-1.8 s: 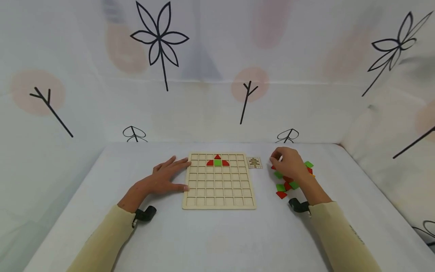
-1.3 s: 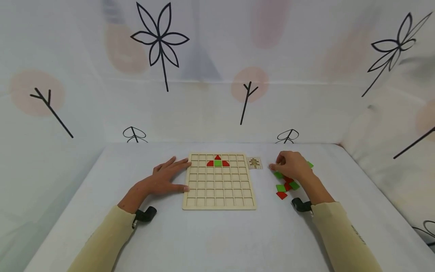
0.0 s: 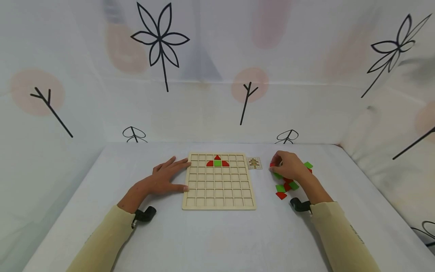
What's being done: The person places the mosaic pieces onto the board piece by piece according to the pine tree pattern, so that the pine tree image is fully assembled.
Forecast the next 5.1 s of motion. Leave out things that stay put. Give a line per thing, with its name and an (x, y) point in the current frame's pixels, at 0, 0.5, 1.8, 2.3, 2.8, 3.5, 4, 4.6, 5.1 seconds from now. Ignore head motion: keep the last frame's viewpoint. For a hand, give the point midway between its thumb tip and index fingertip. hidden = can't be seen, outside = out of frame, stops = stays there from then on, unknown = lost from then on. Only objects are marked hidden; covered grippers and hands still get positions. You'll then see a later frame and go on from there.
red quarter-circle tile: (273, 165) (271, 162) (240, 166) (234, 170) stops
right hand: (278, 167) (277, 164) (245, 165) (240, 167) (239, 168) (246, 168) (266, 166) (283, 181) (292, 198)

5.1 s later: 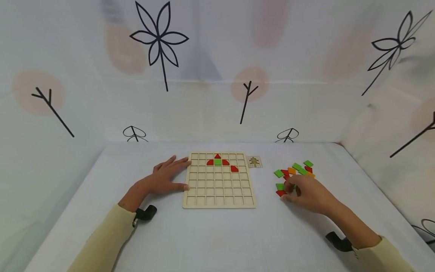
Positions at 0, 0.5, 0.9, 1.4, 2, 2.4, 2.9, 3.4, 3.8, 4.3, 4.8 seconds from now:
red quarter-circle tile: (281, 193) (279, 191) (280, 194) (274, 191) (252, 179) (238, 173) (223, 171) (210, 170) (204, 169) stops
right hand: (291, 197) (287, 197) (287, 197) (280, 191) (260, 179) (244, 172) (229, 169) (216, 168) (209, 165) stops

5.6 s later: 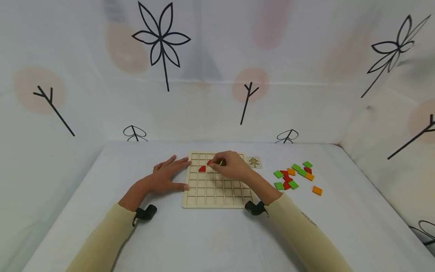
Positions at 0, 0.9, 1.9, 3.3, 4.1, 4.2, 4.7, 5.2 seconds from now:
green square tile: (279, 186) hidden (279, 186) (271, 183) (242, 169) (238, 169) (221, 167) (211, 168)
right hand: (217, 167) (255, 176) (285, 187) (277, 184) (247, 169) (243, 168) (227, 167) (216, 168)

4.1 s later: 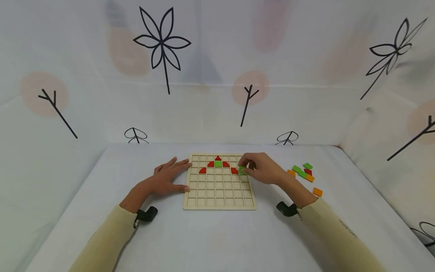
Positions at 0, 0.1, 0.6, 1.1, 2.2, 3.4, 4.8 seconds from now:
green square tile: (242, 171) (238, 170) (222, 168) (211, 170) stops
right hand: (247, 170) (243, 170) (227, 168) (217, 169) (216, 168) (252, 171) (312, 187)

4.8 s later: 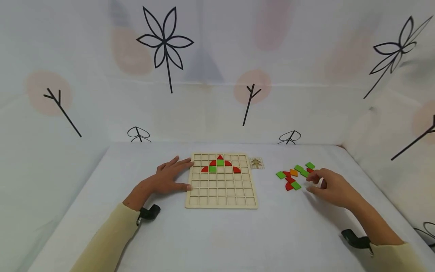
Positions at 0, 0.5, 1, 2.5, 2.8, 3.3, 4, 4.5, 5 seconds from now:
orange square tile: hidden (320, 191) (319, 192) (271, 174) (258, 170) (241, 166) (225, 164) (220, 168) (221, 170)
right hand: (315, 186) (328, 193) (328, 193) (279, 173) (266, 170) (248, 166) (232, 163) (227, 166) (227, 167)

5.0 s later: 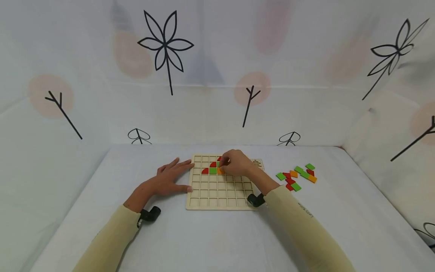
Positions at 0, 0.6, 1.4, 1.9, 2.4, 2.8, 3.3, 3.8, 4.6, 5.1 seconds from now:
green square tile: (281, 176) (281, 176) (281, 176) (281, 176) (281, 175) (279, 176) (277, 179) (277, 179) (272, 176) (255, 168)
right hand: (227, 168) (238, 165) (271, 170) (283, 173) (285, 177) (284, 177) (283, 180) (282, 181) (277, 178) (259, 171)

